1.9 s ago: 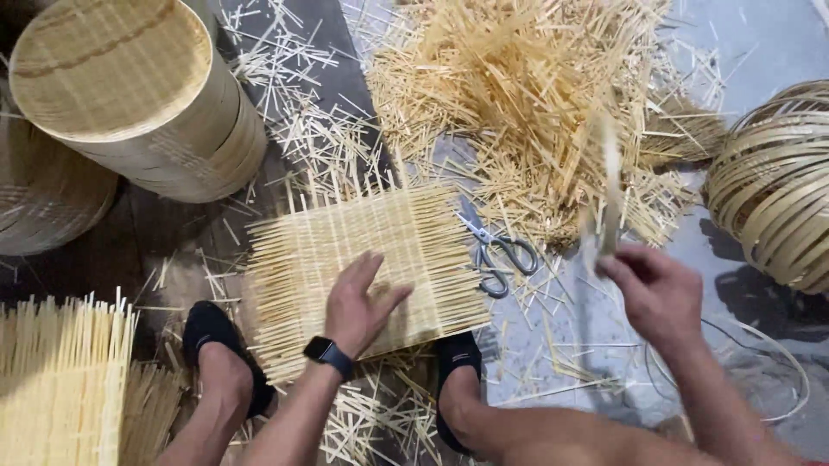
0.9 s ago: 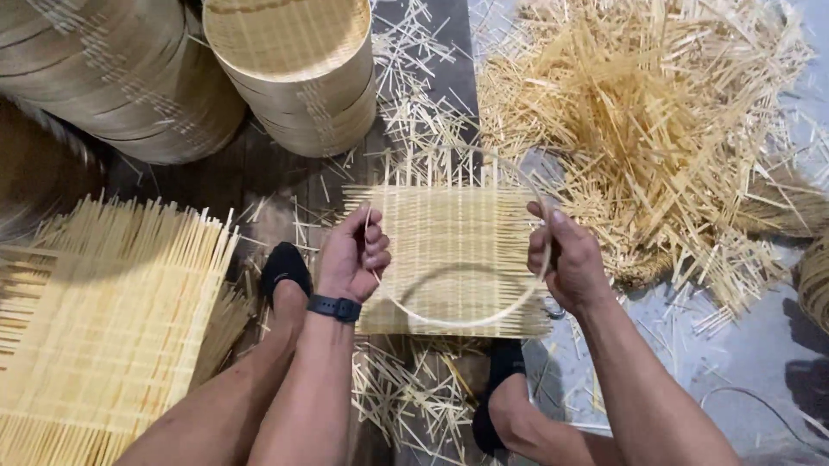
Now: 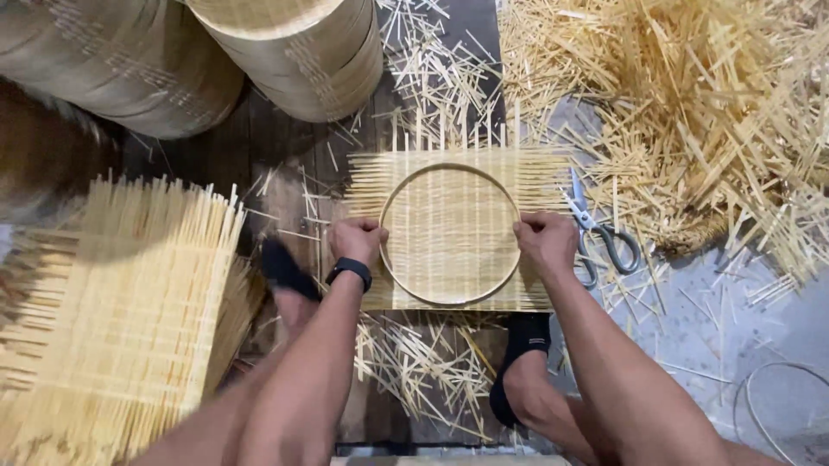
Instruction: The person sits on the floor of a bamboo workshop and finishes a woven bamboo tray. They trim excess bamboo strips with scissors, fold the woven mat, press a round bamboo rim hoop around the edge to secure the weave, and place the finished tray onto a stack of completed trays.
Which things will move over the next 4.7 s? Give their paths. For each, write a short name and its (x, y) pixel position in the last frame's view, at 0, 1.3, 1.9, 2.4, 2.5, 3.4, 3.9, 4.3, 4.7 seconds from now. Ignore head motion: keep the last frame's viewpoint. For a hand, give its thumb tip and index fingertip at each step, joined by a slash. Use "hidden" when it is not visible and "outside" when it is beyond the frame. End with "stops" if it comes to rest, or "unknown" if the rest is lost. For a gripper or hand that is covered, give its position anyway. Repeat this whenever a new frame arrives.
metal scissors: (593, 230) (593, 230) (593, 230) (593, 230) (593, 230) (593, 230) (574, 228) (588, 266) (590, 236)
woven bamboo mat: (456, 229) (470, 203) (462, 215) (459, 218) (460, 214) (478, 202) (466, 203) (482, 217) (468, 217)
bamboo rim hoop: (451, 234) (471, 233) (462, 244) (458, 238) (458, 235) (459, 214) (454, 221) (468, 231) (451, 226)
round wooden mold: hidden hidden hidden hidden hidden (460, 208) (454, 215) (472, 229) (456, 223)
left hand: (382, 232)/(373, 227) (458, 172)/(457, 166) (455, 177)/(454, 182) (448, 159)/(433, 181) (444, 157)/(440, 176) (441, 253)/(454, 242) (494, 236)/(447, 193) (483, 272)/(485, 222) (476, 223)/(425, 189)
right hand: (517, 225)/(523, 219) (424, 296)/(426, 251) (470, 178)/(470, 174) (489, 184)/(492, 203) (490, 175)/(489, 196) (628, 246)/(629, 242) (587, 269)/(597, 247) (571, 281)/(586, 286) (560, 242)/(585, 222)

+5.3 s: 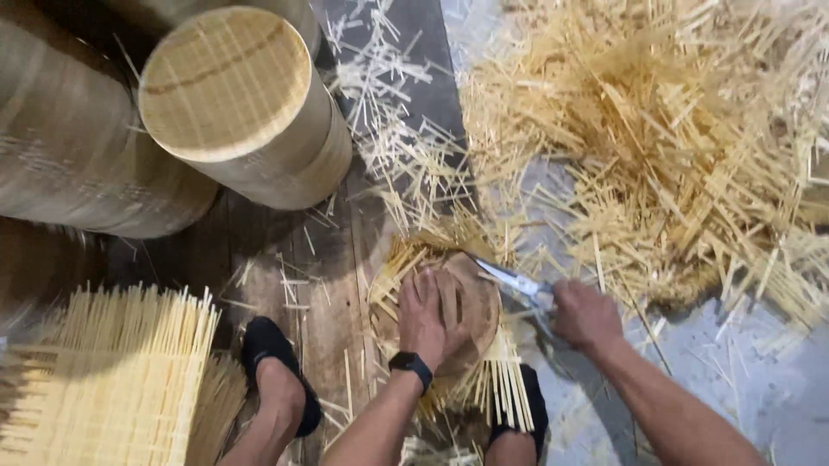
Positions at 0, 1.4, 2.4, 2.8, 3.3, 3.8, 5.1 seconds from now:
metal scissors: (531, 291) (522, 281) (504, 277) (516, 282) (521, 290) (518, 288) (509, 290)
woven bamboo mat: (438, 317) (433, 324) (442, 320) (441, 320) (440, 328) (440, 326) (436, 339)
bamboo rim hoop: (435, 315) (442, 327) (443, 327) (444, 328) (440, 331) (440, 326) (436, 339)
round wooden mold: (440, 311) (446, 321) (446, 325) (446, 325) (442, 329) (443, 326) (438, 339)
left hand: (462, 323)/(427, 268) (482, 311)/(423, 293) (478, 344)/(422, 280) (472, 341)/(413, 287) (455, 356)/(435, 284) (468, 342)/(440, 285) (452, 355)/(467, 338)
right hand: (538, 309)/(560, 297) (530, 295)/(543, 266) (558, 291)/(554, 280) (549, 301)/(547, 287) (543, 310)/(537, 282) (542, 300)/(548, 285) (518, 309)/(539, 282)

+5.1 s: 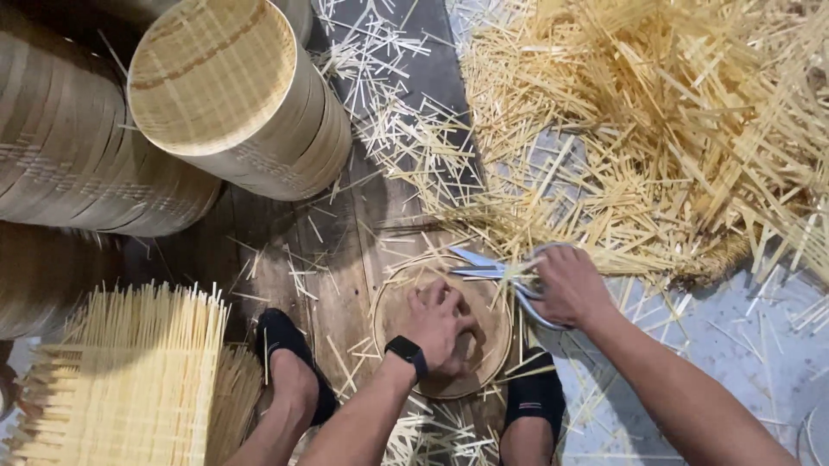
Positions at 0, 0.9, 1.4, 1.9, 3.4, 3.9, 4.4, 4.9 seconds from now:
metal scissors: (513, 274) (610, 267) stops
woven bamboo mat: (440, 326) hidden hidden hidden (462, 298) (362, 294) (414, 308) (434, 278)
bamboo rim hoop: (440, 326) (438, 330) (440, 324) (438, 335) (465, 298) (362, 294) (414, 308) (434, 278)
round wooden mold: (443, 326) (442, 331) (439, 324) (436, 335) (480, 316) (514, 316) (496, 316) (423, 314)
left hand: (457, 342)/(472, 324) (477, 275)/(457, 248) (394, 271)/(385, 280) (384, 290)/(381, 292) (426, 313)/(423, 280) (282, 265)/(296, 275) (353, 247)/(358, 245) (453, 361)/(464, 323)
right hand: (524, 293)/(545, 264) (501, 331)/(505, 328) (496, 340)/(509, 353) (508, 336)/(506, 344) (470, 325)/(496, 293) (554, 315)/(529, 301) (510, 339)/(503, 316) (507, 361)/(503, 348)

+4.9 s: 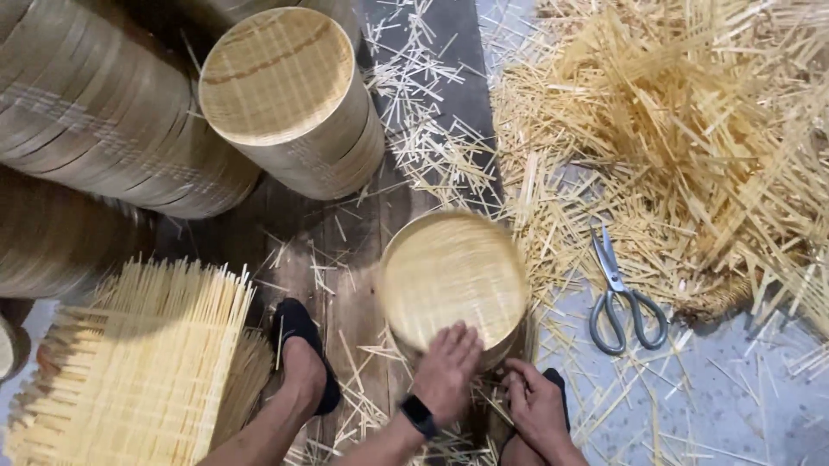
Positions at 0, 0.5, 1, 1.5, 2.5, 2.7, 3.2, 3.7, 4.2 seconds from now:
woven bamboo mat: (452, 285) (250, 48) (239, 66) (242, 79) (268, 94) stops
bamboo rim hoop: (452, 285) (250, 48) (239, 66) (242, 79) (268, 94) stops
woven bamboo mat: (145, 369) (145, 369) (145, 369) (145, 369) (80, 226) (414, 268) (461, 302) (465, 302) (460, 289)
left hand: (461, 370)/(474, 333) (276, 135)/(300, 125) (269, 157)/(280, 129) (263, 159)/(276, 138) (216, 411)/(216, 352) (410, 385)/(443, 345) (430, 337)/(400, 310) (436, 342)/(409, 308) (466, 375)/(483, 322)
right hand: (511, 376)/(508, 364) (506, 382)/(505, 371) (502, 385)/(501, 374) (502, 386)/(502, 376) (507, 359)/(501, 352) (584, 320)/(545, 317) (571, 328)/(598, 316) (507, 339)/(528, 309) (753, 449)/(795, 455)

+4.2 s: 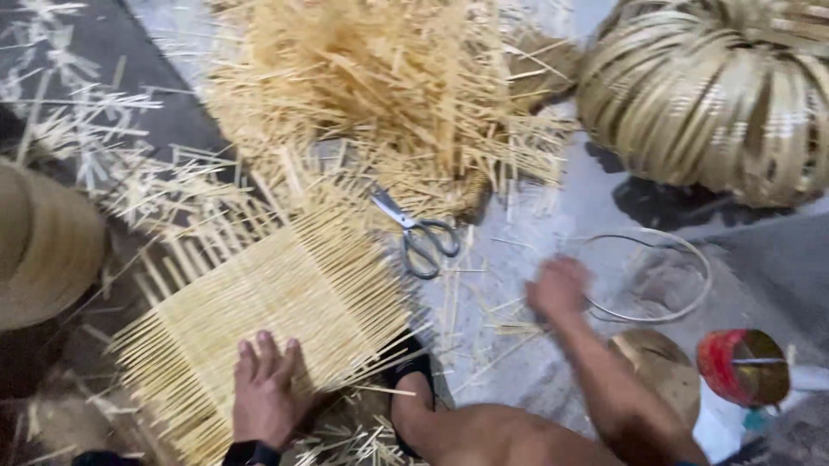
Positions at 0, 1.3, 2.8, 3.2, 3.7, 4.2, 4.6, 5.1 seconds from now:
woven bamboo mat: (266, 317) (248, 345) stops
bamboo rim hoop: (641, 274) (336, 315) (253, 266) (276, 304) (288, 321) (280, 323) (291, 317) (306, 331)
left hand: (310, 391)/(294, 334) (147, 376)/(186, 380) (91, 381)/(133, 379) (115, 363)/(146, 374) (206, 371)/(200, 372) (212, 379)/(204, 375) (220, 365)/(211, 367) (211, 362)/(207, 375)
right hand: (528, 285)/(548, 271) (331, 208)/(337, 224) (321, 232)/(301, 258) (319, 244)/(308, 261) (327, 279)/(316, 260) (312, 277)/(319, 267) (318, 271)/(327, 261) (333, 279)/(344, 273)

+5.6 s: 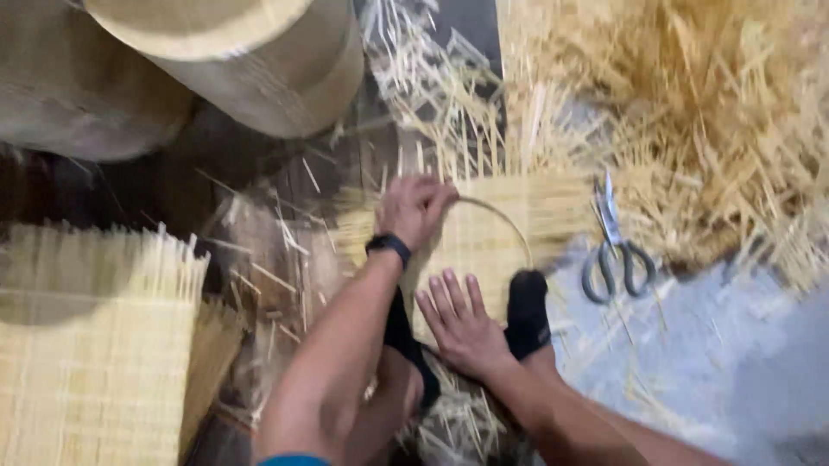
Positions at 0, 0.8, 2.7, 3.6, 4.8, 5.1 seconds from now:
metal scissors: (613, 246) (613, 246) (613, 246) (582, 273) (545, 234) (530, 220)
round wooden mold: hidden hidden (421, 287) (443, 256) (451, 265) (453, 258)
woven bamboo mat: (464, 252) (455, 245) (423, 311) (446, 262) (456, 266) (459, 260)
bamboo rim hoop: (464, 272) (453, 258) (421, 292) (441, 259) (447, 266) (451, 259)
left hand: (452, 194)/(447, 186) (451, 169)/(429, 193) (380, 304)/(343, 280) (432, 284)/(463, 226) (441, 267)/(466, 221) (485, 279)/(450, 228)
right hand: (424, 350)/(422, 296) (474, 180)/(474, 183) (690, 429)/(685, 421) (569, 303)/(572, 291) (551, 243)/(561, 232) (531, 244)/(551, 220)

